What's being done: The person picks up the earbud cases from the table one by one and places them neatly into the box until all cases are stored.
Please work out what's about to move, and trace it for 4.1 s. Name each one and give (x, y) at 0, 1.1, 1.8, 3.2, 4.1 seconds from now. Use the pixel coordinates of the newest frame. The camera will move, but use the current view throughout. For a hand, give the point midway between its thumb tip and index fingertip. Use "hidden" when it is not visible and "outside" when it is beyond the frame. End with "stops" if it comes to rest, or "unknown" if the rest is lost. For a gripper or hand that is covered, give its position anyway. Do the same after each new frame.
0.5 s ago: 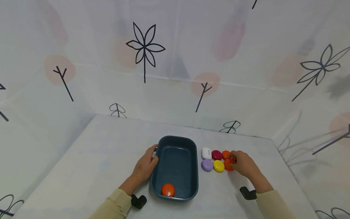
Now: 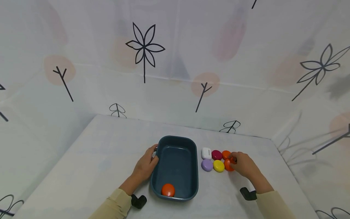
right hand: (235, 164) (233, 161) (218, 156) (182, 178) (172, 191)

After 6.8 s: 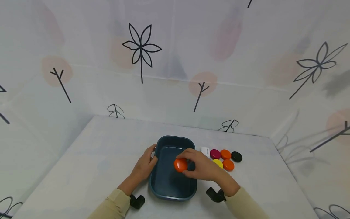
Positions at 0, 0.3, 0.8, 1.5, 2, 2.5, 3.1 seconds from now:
round orange earbud case: (181, 164) (189, 160) (206, 153) (232, 155) (240, 162) (240, 164) hidden
right hand: (184, 167) (193, 162) (211, 155) (236, 156) (244, 163) (245, 165) unknown

